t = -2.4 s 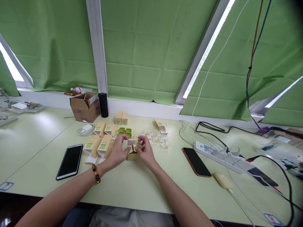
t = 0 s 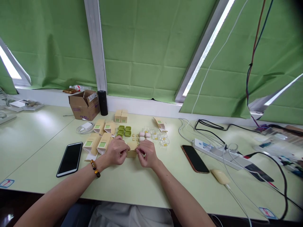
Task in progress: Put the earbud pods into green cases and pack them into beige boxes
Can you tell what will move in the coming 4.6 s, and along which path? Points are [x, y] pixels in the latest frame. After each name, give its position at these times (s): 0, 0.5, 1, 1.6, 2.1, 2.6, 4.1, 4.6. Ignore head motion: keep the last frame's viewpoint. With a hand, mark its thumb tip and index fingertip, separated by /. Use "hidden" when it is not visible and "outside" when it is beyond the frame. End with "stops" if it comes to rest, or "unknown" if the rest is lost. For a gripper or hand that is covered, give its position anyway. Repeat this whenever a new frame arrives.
small beige box: [132, 150] [132, 150] [131, 149] [133, 147] [133, 148] [134, 147] [132, 116] [131, 116]
left hand: [125, 151]/[128, 153] [125, 148]/[129, 148] [122, 143]/[124, 147] [121, 142]/[124, 145] [123, 142]/[127, 140] [133, 151]/[139, 142] [141, 126]/[141, 116] [140, 126]/[138, 114]
right hand: [136, 151]/[138, 155] [137, 151]/[138, 151] [142, 145]/[141, 143] [142, 147]/[142, 147] [142, 145]/[144, 147] [130, 166]/[136, 170] [120, 171]/[127, 171] [121, 171]/[127, 170]

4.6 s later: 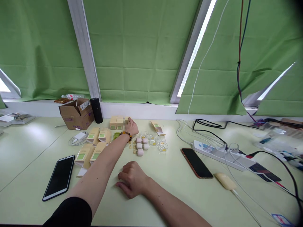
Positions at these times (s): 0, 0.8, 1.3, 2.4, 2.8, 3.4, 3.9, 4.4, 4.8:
green case: hidden hidden [115, 147] [127, 147] [131, 147] [131, 150] [130, 155] stops
left hand: [137, 131]/[134, 119] [132, 121]/[134, 119] [112, 145]/[114, 146] [116, 150]/[119, 154] [123, 154]/[126, 154] [122, 154]/[130, 147] [128, 159]/[135, 148] [127, 161]/[131, 148] [126, 160]/[130, 152]
right hand: [117, 185]/[125, 184] [119, 179]/[125, 180] [125, 167]/[125, 166] [130, 155]/[130, 142] [130, 152]/[131, 143] [135, 147]/[132, 153] [134, 145]/[134, 155] [144, 140]/[144, 149] [137, 151]/[136, 152]

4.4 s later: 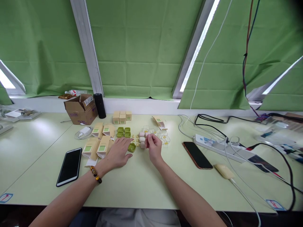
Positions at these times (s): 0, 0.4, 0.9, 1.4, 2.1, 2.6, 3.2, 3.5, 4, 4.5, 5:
green case: [132, 148] [132, 149] [129, 142] [127, 139] [127, 138] [130, 140] [131, 142] [132, 144] [132, 145] [131, 142] [133, 142]
left hand: [131, 153]/[134, 141] [130, 153]/[134, 145] [128, 145]/[131, 136] [129, 143]/[126, 133] [129, 142]/[127, 131] [131, 145]/[129, 133] [131, 146]/[132, 136] [132, 149]/[134, 139] [132, 149]/[135, 140] [131, 147]/[131, 136] [132, 146]/[131, 138]
right hand: [148, 134]/[147, 141] [140, 144]/[139, 145] [138, 146]/[137, 146] [139, 141]/[136, 142] [142, 140]/[139, 138] [138, 141]/[137, 140] [137, 143]/[133, 142] [137, 144]/[133, 143] [137, 144]/[133, 146] [137, 146]/[134, 140] [134, 147]/[134, 138]

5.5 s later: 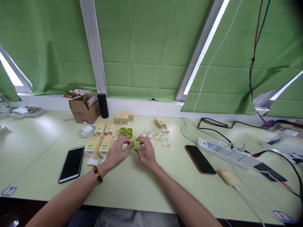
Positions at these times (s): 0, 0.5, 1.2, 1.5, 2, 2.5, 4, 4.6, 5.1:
small gold ring clip: [132, 144] [131, 144] [135, 139] [136, 139] [136, 143] hidden [136, 141] [137, 143] [131, 141]
left hand: [131, 143]/[131, 146] [131, 142]/[130, 145] [126, 139]/[127, 137] [130, 144]/[132, 136] [134, 147]/[136, 138] [133, 146]/[135, 137] [131, 146]/[134, 136] [135, 150]/[136, 137] [134, 147]/[133, 138]
right hand: [137, 148]/[136, 140] [136, 148]/[136, 140] [139, 146]/[139, 138] [139, 146]/[138, 136] [138, 148]/[137, 138] [138, 148]/[133, 142] [139, 145]/[139, 139] [142, 138]/[139, 147] [145, 137]/[140, 143]

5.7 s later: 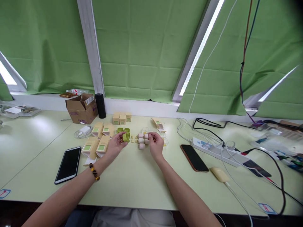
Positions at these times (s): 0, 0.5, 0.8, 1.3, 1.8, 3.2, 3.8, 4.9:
green case: [126, 137] [125, 137] [124, 137] [125, 137] [126, 139] [130, 142] [132, 143] [129, 144]
white earbud pod: [142, 146] [142, 145] [141, 145] [144, 142] [144, 142] [135, 142] [136, 144] [132, 146]
left hand: [128, 142]/[126, 133] [128, 142]/[124, 133] [128, 142]/[124, 133] [128, 142]/[124, 133] [130, 144]/[127, 135] [129, 145]/[131, 136] [132, 148]/[133, 137] [134, 146]/[136, 138]
right hand: [150, 134]/[148, 135] [143, 149]/[142, 144] [144, 148]/[141, 144] [144, 145]/[144, 139] [142, 146]/[143, 139] [134, 140]/[132, 140] [134, 140]/[132, 142] [134, 148]/[129, 142]

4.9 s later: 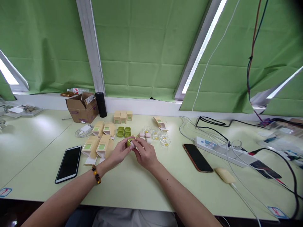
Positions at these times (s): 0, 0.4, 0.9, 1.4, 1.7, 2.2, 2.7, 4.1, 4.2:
right hand: [134, 147]/[130, 141] [134, 147]/[130, 140] [134, 147]/[131, 139] [135, 146]/[131, 137] [132, 148]/[131, 136] [133, 147]/[132, 137] [133, 147]/[132, 137] [138, 141]/[138, 149] [140, 141]/[138, 149]

